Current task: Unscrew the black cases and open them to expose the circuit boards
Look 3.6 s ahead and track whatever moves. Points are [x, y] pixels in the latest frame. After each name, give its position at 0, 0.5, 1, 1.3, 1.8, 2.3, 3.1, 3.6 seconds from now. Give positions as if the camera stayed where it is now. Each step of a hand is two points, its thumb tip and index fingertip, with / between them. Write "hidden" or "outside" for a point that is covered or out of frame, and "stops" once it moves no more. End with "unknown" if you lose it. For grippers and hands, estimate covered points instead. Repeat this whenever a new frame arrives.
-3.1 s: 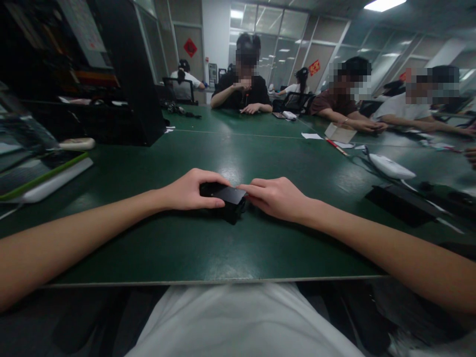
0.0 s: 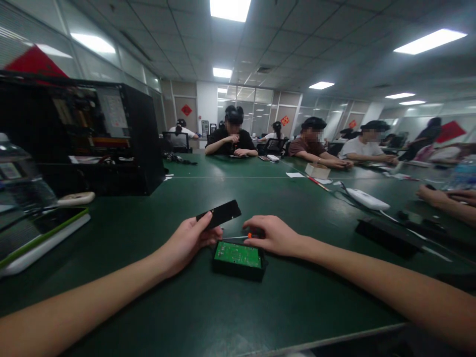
black case base with green circuit board: [238, 261] [238, 261] [235, 260] [247, 251] [337, 193] [341, 208] stops
black case lid: [219, 214] [207, 215] [212, 217] [213, 221] [215, 230] [222, 231] [294, 179] [336, 202]
orange and black screwdriver: [249, 236] [228, 244] stops
left hand: [215, 214]/[218, 225] [199, 221]/[206, 220] [202, 219]/[212, 221] [203, 220]/[210, 222] [202, 221]/[206, 223] [208, 225]/[215, 226] [213, 232]/[219, 225] [214, 235]/[219, 231]
right hand: [244, 243]/[243, 231] [233, 234]/[230, 234] [233, 283]/[224, 236] [250, 257]/[237, 225] [329, 190]/[336, 184] [298, 183]/[298, 180] [311, 183]/[310, 181] [341, 197]/[345, 195]

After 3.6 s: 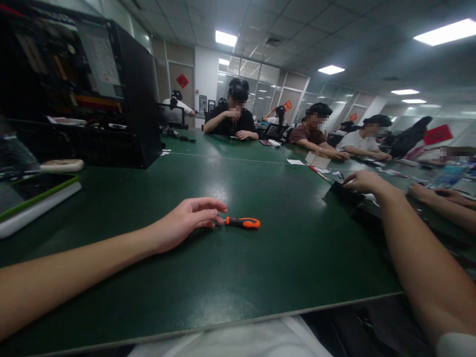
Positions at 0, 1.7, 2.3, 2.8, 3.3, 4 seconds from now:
black case base with green circuit board: [368, 219] [368, 219] [368, 219] [334, 208] [225, 206] [225, 222]
black case lid: [370, 212] [370, 212] [370, 212] [335, 199] [224, 196] [224, 211]
orange and black screwdriver: [235, 222] [235, 222] [235, 222] [235, 222] [235, 222] [255, 205]
left hand: [223, 211]/[227, 209] [223, 217]/[229, 217] [224, 215]/[229, 219] [221, 208]/[222, 208] [215, 200]/[213, 186] [224, 215]/[224, 205]
right hand: [342, 186]/[346, 184] [333, 184]/[337, 181] unknown

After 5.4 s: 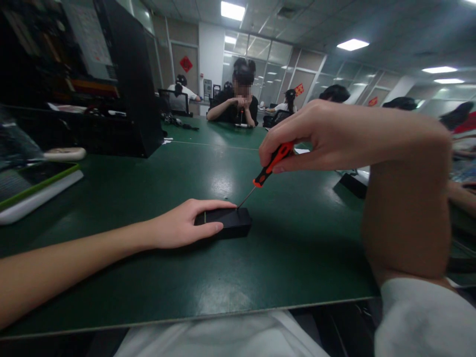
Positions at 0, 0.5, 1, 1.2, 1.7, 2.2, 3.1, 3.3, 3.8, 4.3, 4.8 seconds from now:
orange and black screwdriver: [263, 176] [258, 175] [256, 179] [258, 176] [257, 176] [243, 186] [241, 184] [244, 180] [237, 189] stops
left hand: [225, 225]/[237, 207] [227, 233]/[237, 207] stops
right hand: [276, 170]/[263, 168] [260, 172]/[247, 173] [267, 178]/[242, 175] [263, 174]/[244, 171] [263, 172]/[243, 170] [258, 185]/[239, 180] [244, 177]/[235, 173] [246, 172]/[240, 169] [253, 185]/[233, 191] [244, 191]/[229, 187] [241, 180]/[226, 181]

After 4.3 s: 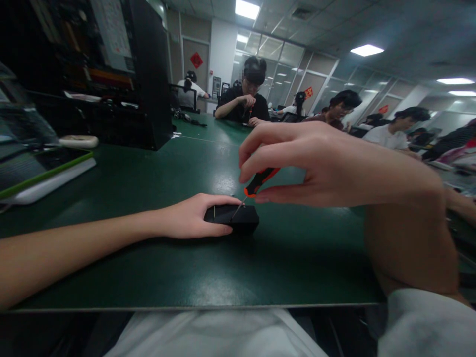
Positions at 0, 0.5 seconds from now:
right hand: [262, 188]/[245, 184] [259, 178]/[242, 178]

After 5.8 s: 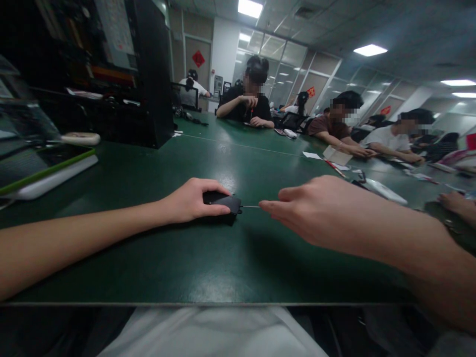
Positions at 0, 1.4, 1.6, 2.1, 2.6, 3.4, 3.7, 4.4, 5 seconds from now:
orange and black screwdriver: [259, 206] [261, 206] [255, 207] [253, 201] [249, 200] [253, 197] [248, 197] stops
left hand: [232, 211]/[230, 199] [231, 208]/[229, 196] [230, 209]/[230, 197] [230, 208]/[230, 196] [231, 208]/[231, 194] [221, 211]/[231, 193] [224, 211]/[230, 194] [226, 214]/[231, 198] [227, 214]/[232, 198]
right hand: [282, 213]/[269, 210] [258, 213]/[255, 208] [253, 213]/[249, 207] [249, 208]/[245, 195] [243, 207]/[241, 204] [252, 201]/[250, 197] [245, 202]/[244, 198] [246, 201]/[244, 197] [246, 204]/[243, 201]

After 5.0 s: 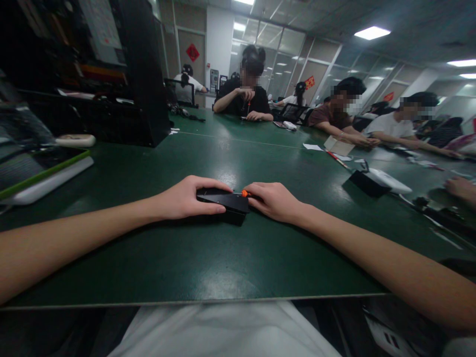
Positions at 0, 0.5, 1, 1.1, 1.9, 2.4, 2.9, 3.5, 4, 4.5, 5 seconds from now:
black case base with green circuit board: [227, 212] [222, 207] [222, 207] [222, 207] [222, 207] [222, 207] [222, 207] [216, 208] [333, 176] [413, 208] [413, 223]
black case lid: [225, 200] [223, 192] [215, 165] [215, 170] [222, 172] [229, 175] [226, 180] [222, 171] [226, 175] [227, 175] [237, 183]
left hand: [227, 211]/[232, 194] [227, 201]/[233, 188] [213, 162]/[222, 175] [212, 164]/[222, 173] [215, 176]/[225, 173] [219, 176]/[228, 178] [224, 182]/[228, 183] [221, 174]/[225, 176] [222, 176]/[222, 180] [221, 175]/[222, 181] [227, 185]/[231, 190]
right hand: [246, 200]/[243, 197] [245, 197]/[244, 195] [247, 198]/[249, 196] [248, 198]/[249, 195] [249, 197]/[247, 189] [249, 192]/[247, 189] [240, 201]/[242, 198] [222, 221]/[220, 190] [329, 182]/[328, 157] [404, 200]/[417, 199] [356, 176]/[347, 171]

